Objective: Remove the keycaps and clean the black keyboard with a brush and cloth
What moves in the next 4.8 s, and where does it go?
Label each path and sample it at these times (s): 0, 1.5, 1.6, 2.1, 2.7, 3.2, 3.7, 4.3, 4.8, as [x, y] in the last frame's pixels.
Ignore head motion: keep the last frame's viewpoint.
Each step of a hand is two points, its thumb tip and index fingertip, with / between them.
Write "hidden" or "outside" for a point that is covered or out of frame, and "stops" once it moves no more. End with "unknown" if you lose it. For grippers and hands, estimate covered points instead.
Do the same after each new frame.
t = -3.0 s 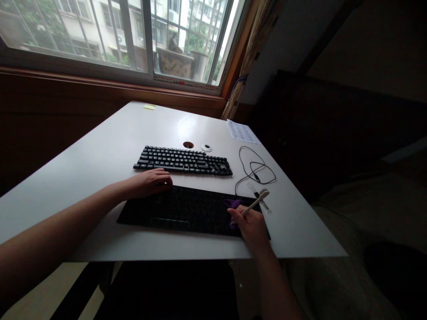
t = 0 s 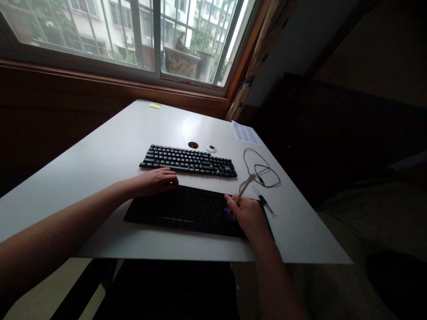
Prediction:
beige toothbrush: [242, 191] [246, 186] [247, 187] [244, 194] [244, 185] [221, 181] [214, 176] [214, 176] [215, 172]
purple cloth: [229, 213] [229, 204] [229, 203] [227, 204] [226, 202] [210, 197] [205, 195] stops
right hand: [227, 196]/[231, 211] [227, 185]/[229, 198] [227, 185]/[229, 198] [226, 191]/[229, 202] [229, 190]/[228, 195] [211, 188]/[210, 193] [205, 182]/[205, 187] [207, 182]/[206, 186] [204, 180]/[204, 183]

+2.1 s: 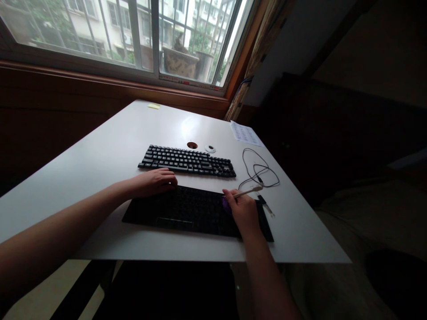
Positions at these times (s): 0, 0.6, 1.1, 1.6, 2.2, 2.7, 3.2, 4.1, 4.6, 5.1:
beige toothbrush: [243, 194] [242, 185] [220, 181] [213, 176] [213, 176] [214, 172] [214, 173] [199, 168] [196, 169] [199, 173]
purple cloth: [226, 204] [225, 202] [209, 197] [204, 196] [203, 195] [203, 193] [203, 193] [193, 190] [190, 189] [218, 191]
right hand: [225, 191]/[228, 202] [228, 191]/[227, 195] [209, 188]/[209, 193] [204, 183]/[204, 187] [205, 182]/[205, 186] [203, 180]/[203, 184] [206, 181]/[205, 184] [189, 178]/[188, 182] [186, 179]/[185, 182] [189, 179]/[187, 186]

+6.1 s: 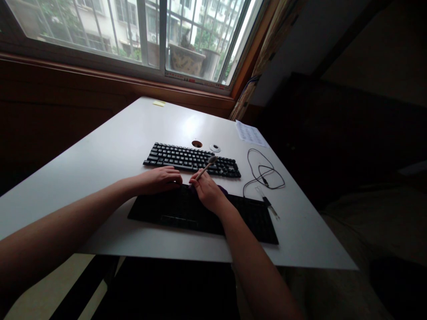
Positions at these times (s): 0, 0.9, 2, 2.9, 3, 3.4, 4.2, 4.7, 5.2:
beige toothbrush: [202, 172] [199, 172] [200, 171] [199, 178] [203, 181] [202, 179] [215, 176] [198, 181] [198, 181]
purple cloth: [223, 190] [221, 190] [220, 190] [202, 182] [200, 181] [198, 181] [195, 186] [193, 182] [193, 183]
right hand: [193, 180]/[190, 183] [191, 181]/[190, 184] [192, 180]/[190, 183] [192, 190]/[192, 194] [193, 191]/[192, 195] [191, 191]/[191, 194] [199, 185]/[199, 189] [189, 192]/[190, 195] [189, 193]/[189, 196]

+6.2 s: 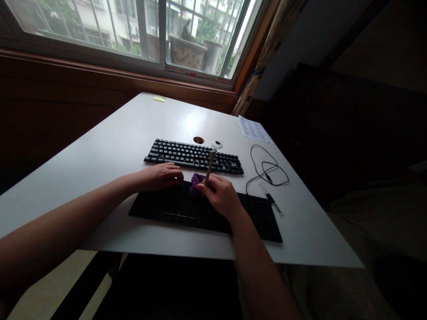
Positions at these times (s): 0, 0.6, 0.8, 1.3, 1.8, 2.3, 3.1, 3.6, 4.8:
beige toothbrush: [208, 173] [210, 180] [213, 175] [208, 180] [207, 184] [203, 177] [204, 182] [205, 180] [202, 178]
right hand: [199, 186]/[203, 191] [191, 194]/[192, 193] [197, 188]/[198, 189] [192, 192]/[193, 192] [191, 190]/[191, 191] [190, 189]/[192, 191] [194, 188]/[192, 195] [193, 189]/[192, 197] [191, 186]/[191, 195]

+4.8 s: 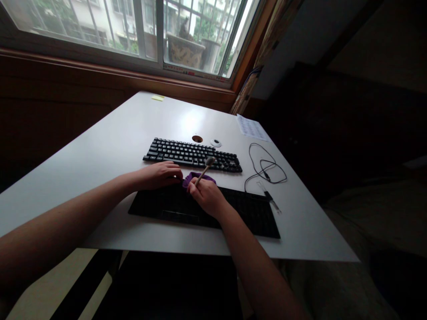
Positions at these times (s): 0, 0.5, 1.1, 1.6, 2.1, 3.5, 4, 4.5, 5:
beige toothbrush: [201, 176] [199, 176] [201, 176] [200, 177] [199, 177] [199, 178] [199, 178] [200, 180] [189, 181]
right hand: [190, 184]/[190, 193] [189, 186]/[190, 195] [190, 186]/[189, 193] [189, 187]/[190, 195] [189, 190]/[191, 199] [188, 191]/[190, 199] [187, 191]/[190, 199] [186, 191]/[186, 197] [177, 193]/[176, 198]

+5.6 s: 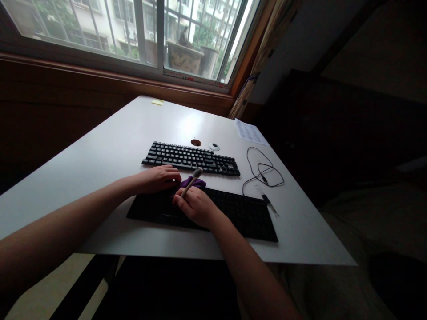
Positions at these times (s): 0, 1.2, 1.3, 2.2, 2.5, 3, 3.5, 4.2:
beige toothbrush: [188, 186] [190, 187] [191, 187] [194, 184] [199, 184] [200, 184] [208, 193] [197, 192]
purple cloth: [194, 183] [193, 182] [191, 182] [184, 184] [183, 185] [184, 184] [182, 187] [179, 186]
left hand: [177, 184]/[178, 185] [177, 184]/[177, 185] [177, 184]/[177, 185] [163, 153]/[163, 160] [146, 170]/[146, 171] [143, 182]/[152, 177] stops
right hand: [175, 198]/[175, 203] [177, 197]/[176, 202] [178, 195]/[177, 200] [177, 194]/[178, 197] [179, 192]/[183, 199] [180, 194]/[180, 197] [188, 189]/[189, 198] [176, 189]/[177, 200]

